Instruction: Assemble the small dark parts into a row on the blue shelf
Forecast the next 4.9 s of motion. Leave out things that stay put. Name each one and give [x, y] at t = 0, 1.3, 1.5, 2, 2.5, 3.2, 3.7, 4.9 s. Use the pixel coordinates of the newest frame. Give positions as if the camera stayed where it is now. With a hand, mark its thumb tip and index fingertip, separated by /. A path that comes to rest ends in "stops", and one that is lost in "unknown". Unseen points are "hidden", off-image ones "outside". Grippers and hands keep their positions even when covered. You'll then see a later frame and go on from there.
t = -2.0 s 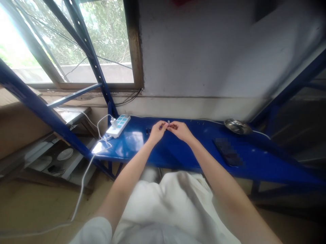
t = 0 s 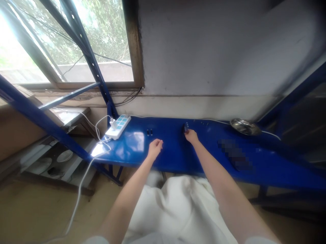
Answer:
small dark part: [151, 132] [151, 132] [151, 132] [151, 131] [160, 136] [172, 125] [171, 123] [170, 131]
left hand: [162, 141]/[163, 144] [164, 141]/[165, 141] [161, 136]/[156, 127] [154, 135]/[150, 127] [160, 134]/[161, 134] [171, 123]/[171, 123] [169, 121]/[169, 126] [172, 129]/[169, 132]
right hand: [185, 134]/[184, 133] [190, 136]/[191, 132] [191, 136]/[191, 132] [191, 136]/[190, 133] [192, 136]/[191, 133] [176, 119]/[179, 131] [175, 122]/[178, 132] [171, 133]/[171, 135]

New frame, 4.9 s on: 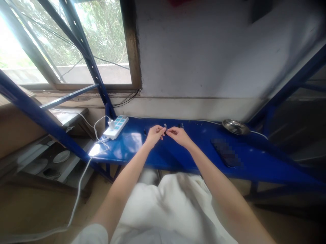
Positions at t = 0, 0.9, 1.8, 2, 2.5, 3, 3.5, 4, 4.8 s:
small dark part: [166, 129] [177, 130] [180, 134] stops
left hand: [167, 128]/[164, 131] [159, 135]/[160, 137] [157, 140]/[159, 142] [157, 141]/[158, 142] [157, 141]/[158, 142] [157, 141]/[158, 142] [157, 140]/[158, 142] [145, 134]/[145, 133] [146, 131]/[146, 132]
right hand: [166, 132]/[166, 134] [175, 132]/[177, 134] [178, 134]/[179, 136] [178, 134]/[178, 136] [182, 135]/[182, 135] [181, 135]/[181, 136] [181, 136]/[183, 134] [189, 137]/[188, 135] [189, 138]/[188, 136]

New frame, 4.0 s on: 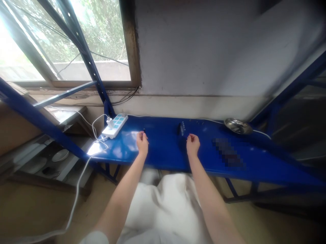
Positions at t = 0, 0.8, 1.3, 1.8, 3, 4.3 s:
small dark part: [144, 130] [145, 130] [150, 129] [166, 124] [165, 130] [163, 129]
left hand: [144, 134]/[145, 132] [145, 130]/[145, 131] [147, 125]/[150, 128] [161, 119]/[164, 122] [160, 123]/[162, 132] [163, 125]/[163, 129]
right hand: [190, 136]/[189, 135] [190, 137]/[189, 135] [189, 135]/[188, 134] [177, 123]/[170, 130] [170, 130]/[170, 135] [164, 131]/[162, 132]

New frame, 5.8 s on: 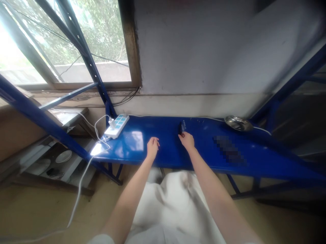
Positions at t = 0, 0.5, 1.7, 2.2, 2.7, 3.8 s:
small dark part: [182, 135] [181, 135] [184, 136] [182, 134] [171, 127] [160, 125]
left hand: [156, 139]/[159, 140] [156, 140]/[159, 141] [177, 138]/[180, 131] [179, 134]/[180, 134] [173, 128]/[173, 127] [162, 124]/[162, 124]
right hand: [179, 135]/[180, 136] [180, 135]/[180, 136] [183, 136]/[184, 136] [183, 136]/[185, 136] [184, 136]/[184, 136] [170, 131]/[171, 133]

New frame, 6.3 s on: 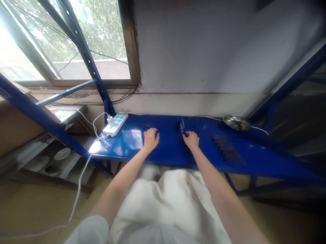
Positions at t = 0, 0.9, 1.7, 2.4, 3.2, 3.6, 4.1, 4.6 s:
small dark part: [182, 130] [182, 130] [171, 128] [170, 128] [176, 129] [175, 129] [173, 128] [154, 128]
left hand: [157, 133]/[157, 130] [177, 133]/[179, 129] [172, 128]/[173, 128] [171, 127]/[172, 128] [172, 136]/[177, 129] [175, 129]/[177, 128] [174, 126]/[174, 128] [155, 127]/[154, 127]
right hand: [184, 134]/[185, 133] [182, 132]/[183, 132] [182, 131]/[182, 133] [177, 132]/[177, 134] [176, 133]/[177, 135] [176, 133]/[177, 135] [176, 133]/[176, 132] [176, 132]/[175, 132]

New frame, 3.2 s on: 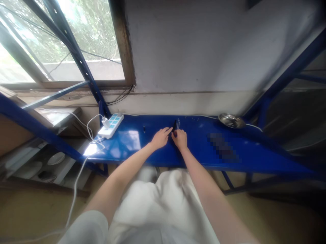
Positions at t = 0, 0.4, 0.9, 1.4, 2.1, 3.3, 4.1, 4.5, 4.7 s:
small dark part: [172, 129] [171, 129] [169, 128] [150, 128] [147, 129] stops
left hand: [168, 136]/[173, 129] [171, 129]/[173, 128] [170, 126]/[170, 128] [151, 127]/[150, 127] [147, 127]/[147, 127] [148, 126]/[147, 126] [172, 132]/[176, 126] [174, 129]/[177, 125] [174, 129]/[176, 127]

